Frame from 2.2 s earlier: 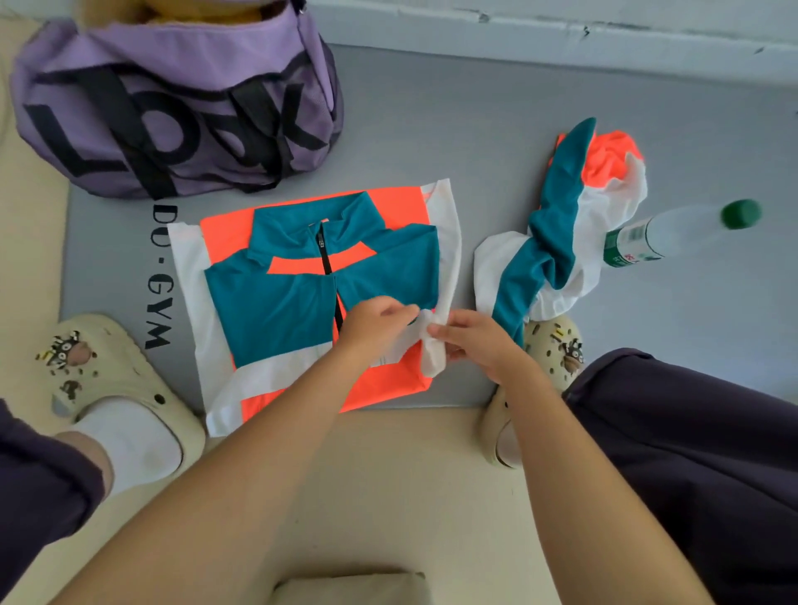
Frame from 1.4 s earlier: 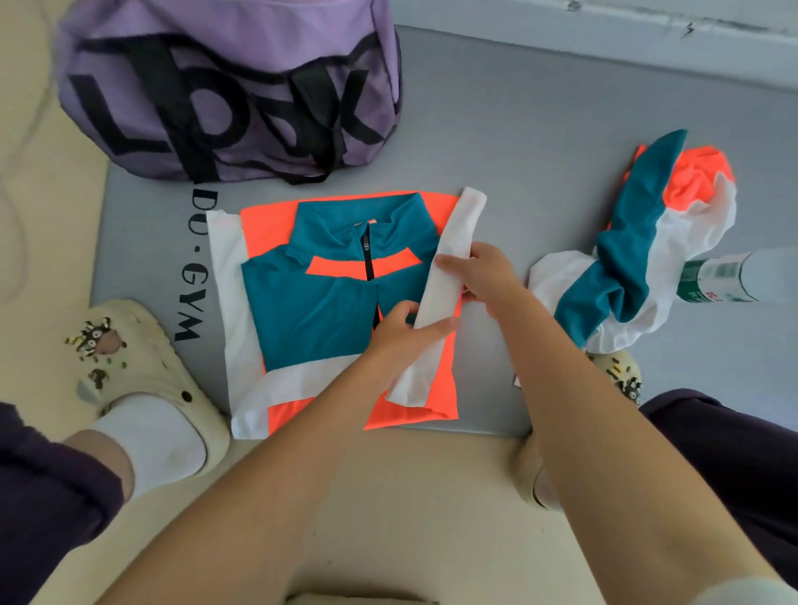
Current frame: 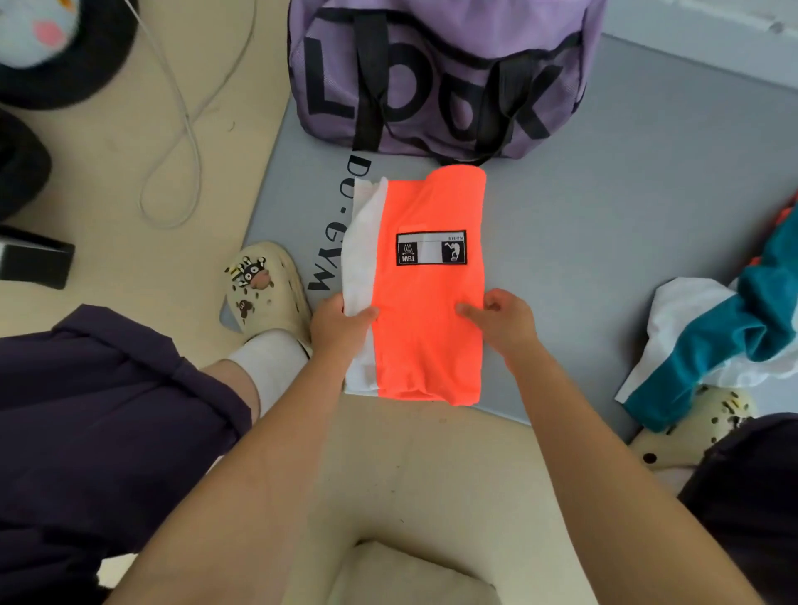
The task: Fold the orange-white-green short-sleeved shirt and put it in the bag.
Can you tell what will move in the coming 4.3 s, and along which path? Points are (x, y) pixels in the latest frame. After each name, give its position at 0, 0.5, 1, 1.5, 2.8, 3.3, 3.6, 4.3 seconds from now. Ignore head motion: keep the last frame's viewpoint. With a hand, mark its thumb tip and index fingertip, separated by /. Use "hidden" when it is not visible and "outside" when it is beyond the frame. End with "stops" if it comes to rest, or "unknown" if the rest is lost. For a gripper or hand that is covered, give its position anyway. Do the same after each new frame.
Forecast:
orange shirt with teal collar and white sides: (418, 289) (495, 314) (497, 318) (509, 287) stops
left hand: (375, 308)/(365, 306) (466, 327)/(437, 342) (519, 266)/(500, 255) (489, 229)/(476, 221) (427, 257)/(423, 257) (441, 293)/(419, 302) (401, 291)/(382, 327) (383, 339)/(377, 331)
right hand: (459, 309)/(484, 316) (543, 288)/(546, 287) (582, 313)/(586, 301) (591, 292)/(617, 296) (490, 313)/(515, 255) (489, 313)/(513, 255) (490, 313)/(515, 256) (500, 308)/(524, 254)

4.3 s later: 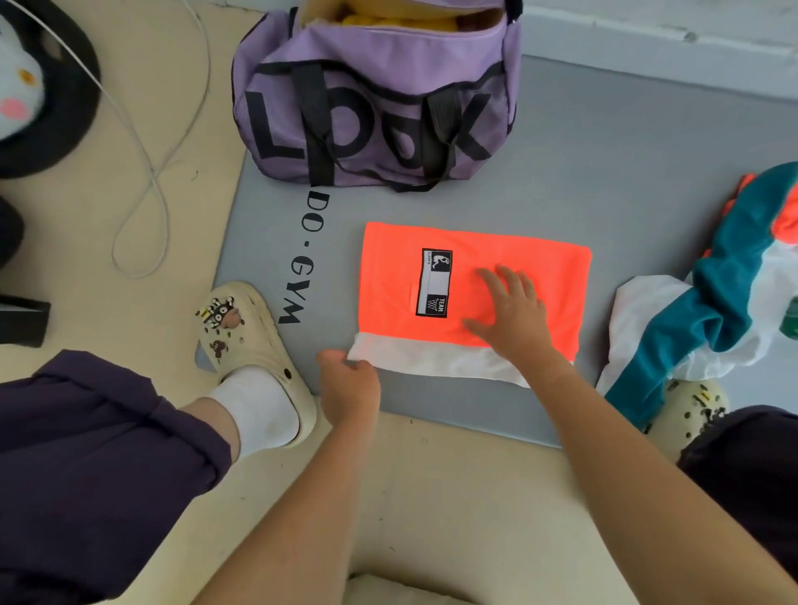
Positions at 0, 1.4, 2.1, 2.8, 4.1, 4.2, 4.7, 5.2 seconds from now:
orange shirt with teal collar and white sides: (468, 303) (485, 341) (488, 326) (485, 305) (482, 326) (490, 319) (439, 92) (414, 110)
purple duffel bag: (378, 94) (378, 94) (378, 94) (378, 94) (378, 94) (378, 94) (378, 94) (361, 88)
left hand: (355, 364)/(350, 357) (451, 327)/(434, 342) (456, 309)/(450, 311) (446, 312)/(452, 282) (459, 305)/(440, 308) (456, 299)/(447, 298) (378, 83)/(365, 64) (368, 94)/(354, 83)
right hand: (467, 322)/(485, 267) (534, 334)/(557, 351) (550, 334)/(551, 334) (545, 332)/(546, 293) (519, 324)/(527, 332) (531, 310)/(532, 312) (514, 45)/(510, 55) (449, 82)/(467, 62)

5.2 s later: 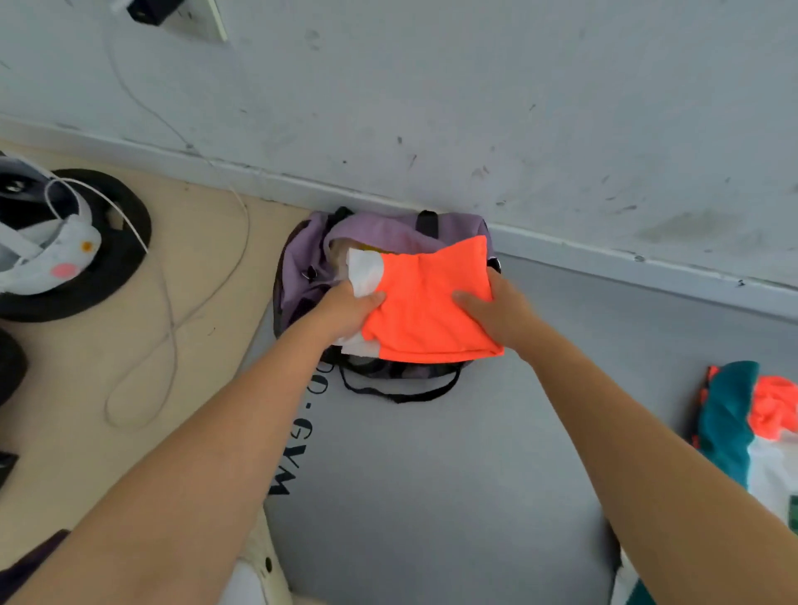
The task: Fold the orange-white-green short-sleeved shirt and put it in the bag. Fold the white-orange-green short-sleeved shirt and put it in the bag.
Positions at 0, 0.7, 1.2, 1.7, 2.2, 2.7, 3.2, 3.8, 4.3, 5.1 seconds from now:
orange shirt with teal collar and white sides: (421, 303) (559, 506) (555, 486) (500, 452) (507, 441) (567, 446) (567, 446) hidden hidden hidden
white shirt with orange collar and teal sides: (751, 430) (751, 430) (751, 430) (751, 430) (751, 430) (751, 430) (751, 430) (712, 489) (573, 543) outside
purple duffel bag: (380, 293) (503, 514) (524, 496) (524, 496) (524, 496) (538, 493) (518, 338) (529, 345) stops
left hand: (383, 291)/(371, 277) (526, 491)/(505, 465) (539, 465)/(524, 449) (460, 446)/(421, 407) (466, 431)/(422, 397) (467, 463)/(413, 449) (453, 283)/(406, 251) (580, 511)/(584, 524) (644, 487)/(606, 468) unknown
right hand: (453, 292)/(467, 274) (613, 510)/(619, 489) (610, 450)/(598, 439) (543, 421)/(567, 406) (557, 450)/(588, 449) (611, 479)/(656, 474) (615, 331)/(654, 297) (675, 520)/(717, 534) (638, 483)/(606, 508) unknown

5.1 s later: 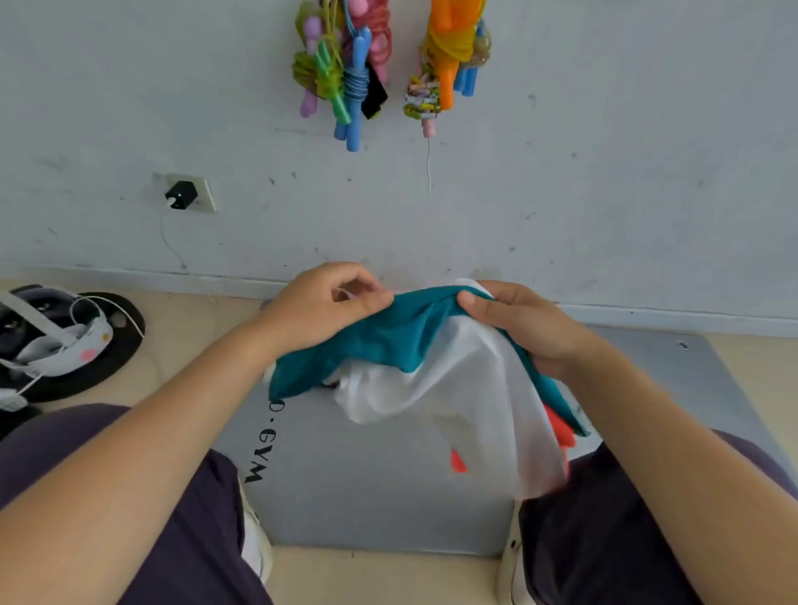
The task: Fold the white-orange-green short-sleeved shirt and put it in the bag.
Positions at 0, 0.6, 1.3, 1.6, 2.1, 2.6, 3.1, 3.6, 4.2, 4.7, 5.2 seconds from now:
white shirt with orange collar and teal sides: (443, 374) (403, 313) (432, 361) (433, 341) (415, 336) (403, 347) (404, 380) (400, 357) (422, 370) (400, 370) (429, 356)
left hand: (398, 297)/(387, 295) (384, 266)/(373, 279) (424, 324)/(430, 321) (408, 331)/(416, 307) (411, 308)/(379, 341) (368, 256)/(386, 275) (434, 348)/(427, 340) (415, 323)/(397, 329) (449, 366)/(438, 332) (421, 322)/(433, 355) (406, 305)/(408, 315)
right hand: (459, 299)/(439, 308) (425, 343)/(410, 350) (439, 347)/(434, 357) (444, 332)/(448, 346) (464, 291)/(459, 320) (407, 390)/(397, 379) (443, 293)/(417, 316) (398, 368)/(394, 367) (439, 311)/(427, 314) (429, 341)/(442, 354) (444, 316)/(429, 328)

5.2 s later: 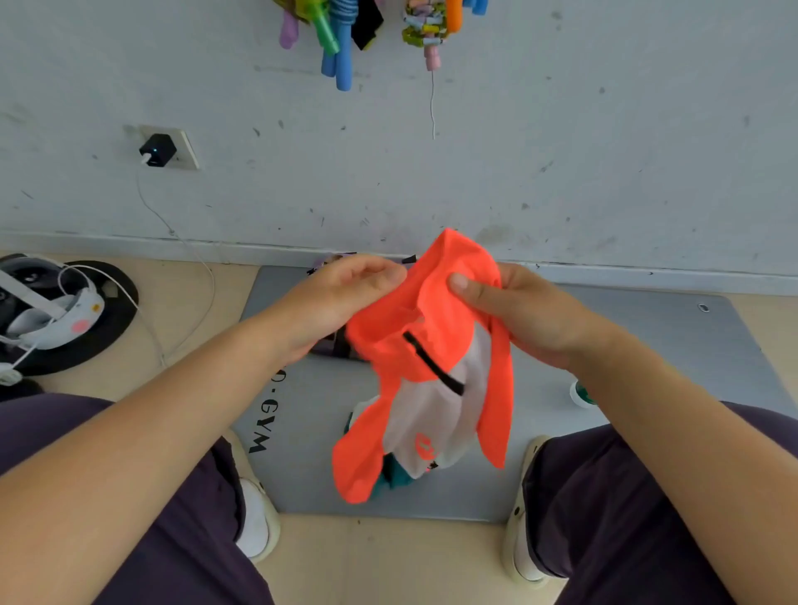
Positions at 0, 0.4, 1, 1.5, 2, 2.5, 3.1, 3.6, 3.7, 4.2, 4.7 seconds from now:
white shirt with orange collar and teal sides: (430, 368) (467, 360) (430, 354) (404, 331) (397, 351) (422, 375) (431, 381) (429, 364) (432, 363) (416, 389) (405, 292)
left hand: (406, 270)/(410, 281) (430, 365)/(438, 343) (375, 251)/(388, 260) (335, 217)/(284, 256) (345, 229)/(307, 272) (374, 274)/(365, 312) (362, 285)/(372, 307) (358, 307)/(366, 304) (359, 302)/(372, 298) (335, 305)/(306, 306) (334, 240)/(318, 262)
right hand: (451, 283)/(433, 297) (483, 245)/(452, 263) (512, 236)/(494, 244) (503, 236)/(497, 276) (492, 277)/(490, 298) (502, 354)/(509, 363) (507, 328)/(497, 331) (513, 336)/(503, 336) (512, 325)/(501, 327) (504, 315)/(511, 316) (490, 267)/(480, 262)

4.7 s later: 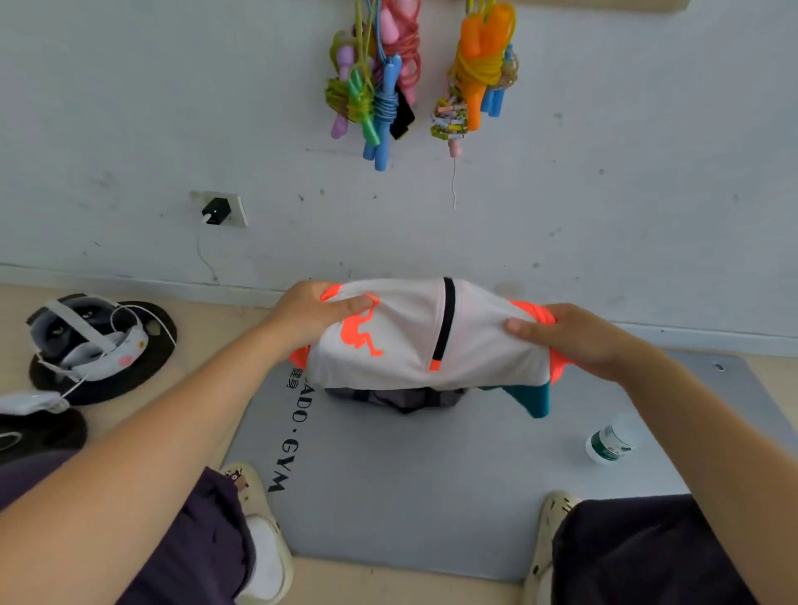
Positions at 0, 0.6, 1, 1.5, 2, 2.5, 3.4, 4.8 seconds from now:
white shirt with orange collar and teal sides: (430, 343) (432, 479) (408, 544) (401, 510) (401, 514) (401, 507) (401, 474) (410, 403)
left hand: (372, 297)/(357, 314) (381, 379)/(356, 391) (369, 450)/(344, 449) (336, 445)/(320, 448) (330, 468)/(323, 474) (326, 454)/(324, 461) (334, 420)/(335, 413) (312, 358)/(315, 359)
right hand: (504, 324)/(496, 320) (493, 390)/(498, 397) (479, 452)/(486, 450) (485, 459)/(497, 465) (475, 469)/(486, 477) (486, 464)/(486, 466) (481, 428)/(478, 421) (518, 366)/(521, 370)

